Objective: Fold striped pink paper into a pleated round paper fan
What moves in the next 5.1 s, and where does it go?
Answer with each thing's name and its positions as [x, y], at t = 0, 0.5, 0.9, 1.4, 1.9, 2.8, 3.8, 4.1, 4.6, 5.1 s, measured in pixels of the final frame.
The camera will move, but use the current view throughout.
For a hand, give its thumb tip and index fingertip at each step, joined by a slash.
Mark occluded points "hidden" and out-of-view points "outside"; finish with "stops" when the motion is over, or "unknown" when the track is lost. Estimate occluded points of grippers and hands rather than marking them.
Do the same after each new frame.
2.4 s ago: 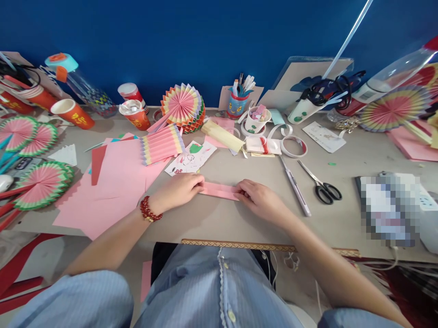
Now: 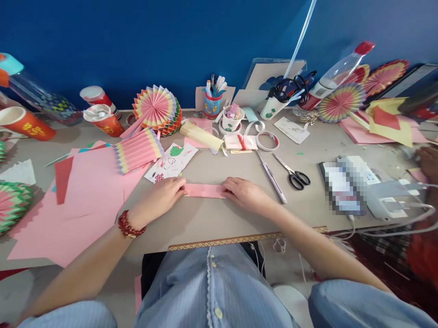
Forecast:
left hand: [185, 190]/[182, 194] [183, 190]/[189, 191] [190, 209]/[199, 193] [189, 230]/[193, 193] [186, 225]/[192, 194] [191, 194]/[200, 188] [185, 203]/[194, 198] [183, 204]/[186, 205] [185, 193]/[187, 195] [184, 188]/[185, 193]
right hand: [223, 192]/[223, 193] [227, 193]/[211, 193] [228, 197]/[214, 193] [242, 202]/[225, 195] [238, 202]/[226, 195] [205, 199]/[206, 189] [220, 199]/[215, 202] [222, 199]/[218, 202] [219, 192]/[217, 194] [220, 189]/[219, 193]

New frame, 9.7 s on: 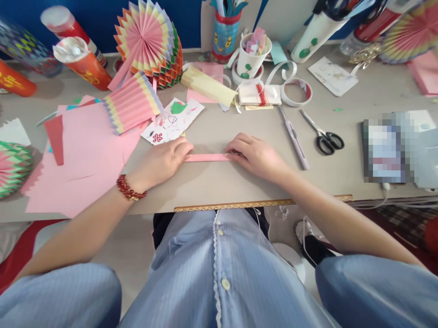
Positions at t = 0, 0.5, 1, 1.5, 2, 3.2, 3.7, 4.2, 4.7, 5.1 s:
pleated striped pink paper: [208, 158] [210, 156] [208, 156] [210, 157] [214, 159] [215, 152] [212, 152] [218, 145] [218, 146] [219, 140]
pleated striped pink paper: [133, 103] [133, 103] [133, 103] [133, 103] [133, 103] [133, 103] [133, 103] [135, 103] [136, 101] [153, 104]
left hand: [189, 156]/[191, 152] [190, 159]/[207, 156] [164, 167]/[186, 157] [187, 158]/[187, 161] [191, 165]/[191, 167] [183, 159]/[192, 151] [185, 155]/[190, 158] [141, 121]/[116, 73] [121, 104]/[129, 93] [145, 90]/[146, 86]
right hand: [230, 154]/[227, 154] [230, 157]/[216, 156] [250, 161]/[231, 157] [238, 153]/[232, 155] [242, 155]/[240, 159] [250, 150]/[245, 146] [243, 148]/[233, 149] [245, 146]/[239, 147] [247, 144]/[240, 146] [252, 137]/[244, 138]

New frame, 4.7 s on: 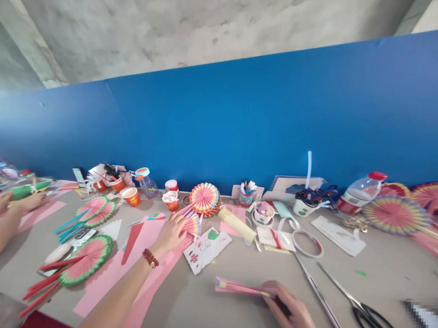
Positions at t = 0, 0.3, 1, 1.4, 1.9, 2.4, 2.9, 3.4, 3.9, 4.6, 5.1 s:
pleated striped pink paper: [243, 289] [244, 287] [259, 292] [244, 265] [237, 268] [239, 272] [249, 256] [244, 262] [250, 262] [251, 264] [248, 259]
pleated striped pink paper: [190, 225] [203, 239] [219, 245] [231, 250] [233, 264] [236, 269] [248, 254] [240, 260] [245, 260] [245, 263] [244, 258]
left hand: [182, 229]/[189, 222] [203, 236]/[204, 233] unknown
right hand: [268, 297]/[262, 296] [269, 294]/[263, 293] [268, 275]/[266, 275] [259, 252]/[256, 254] [252, 250]/[253, 247] [255, 254]/[261, 250] [257, 255]/[258, 241] [261, 251]/[257, 249] [268, 235]/[266, 235] [265, 231]/[263, 232] [262, 229]/[260, 231]

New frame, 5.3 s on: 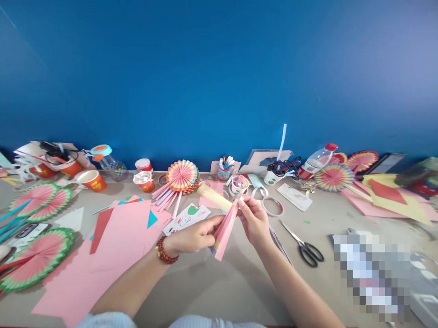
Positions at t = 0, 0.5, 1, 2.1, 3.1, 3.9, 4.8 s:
pleated striped pink paper: [227, 229] [223, 221] [223, 221] [229, 218] [231, 221] [225, 222] [228, 219]
pleated striped pink paper: [222, 228] [222, 220] [222, 220] [228, 217] [230, 220] [224, 221] [228, 218]
left hand: [215, 244]/[235, 229] [230, 229]/[234, 220] [224, 217]/[229, 232] [226, 223]/[220, 234] [229, 227]/[226, 239] [227, 223]/[228, 236] [227, 223]/[226, 234]
right hand: [240, 201]/[238, 201] [235, 200]/[235, 202] [235, 199]/[236, 205] [241, 210]/[241, 210] [242, 211]/[242, 213] [234, 219]/[233, 221] [234, 218]/[236, 220]

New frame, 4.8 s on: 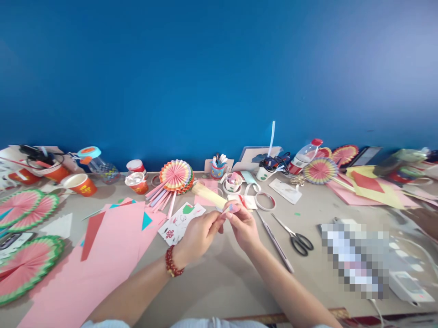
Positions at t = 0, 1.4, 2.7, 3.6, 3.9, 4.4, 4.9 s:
pleated striped pink paper: [222, 215] [233, 218] [219, 227] [214, 225] [211, 234] stops
pleated striped pink paper: [222, 214] [233, 218] [219, 227] [214, 225] [211, 234] stops
left hand: [221, 219]/[220, 230] [212, 229]/[213, 230] [212, 232]/[214, 233] [208, 232]/[209, 237] [210, 232]/[211, 239] [211, 234]/[212, 242] [213, 233]/[215, 236]
right hand: [228, 214]/[230, 216] [242, 213]/[241, 215] [218, 228]/[217, 230] [212, 231]/[212, 229] [213, 228]/[215, 232] [219, 222]/[221, 226] [221, 220]/[222, 223]

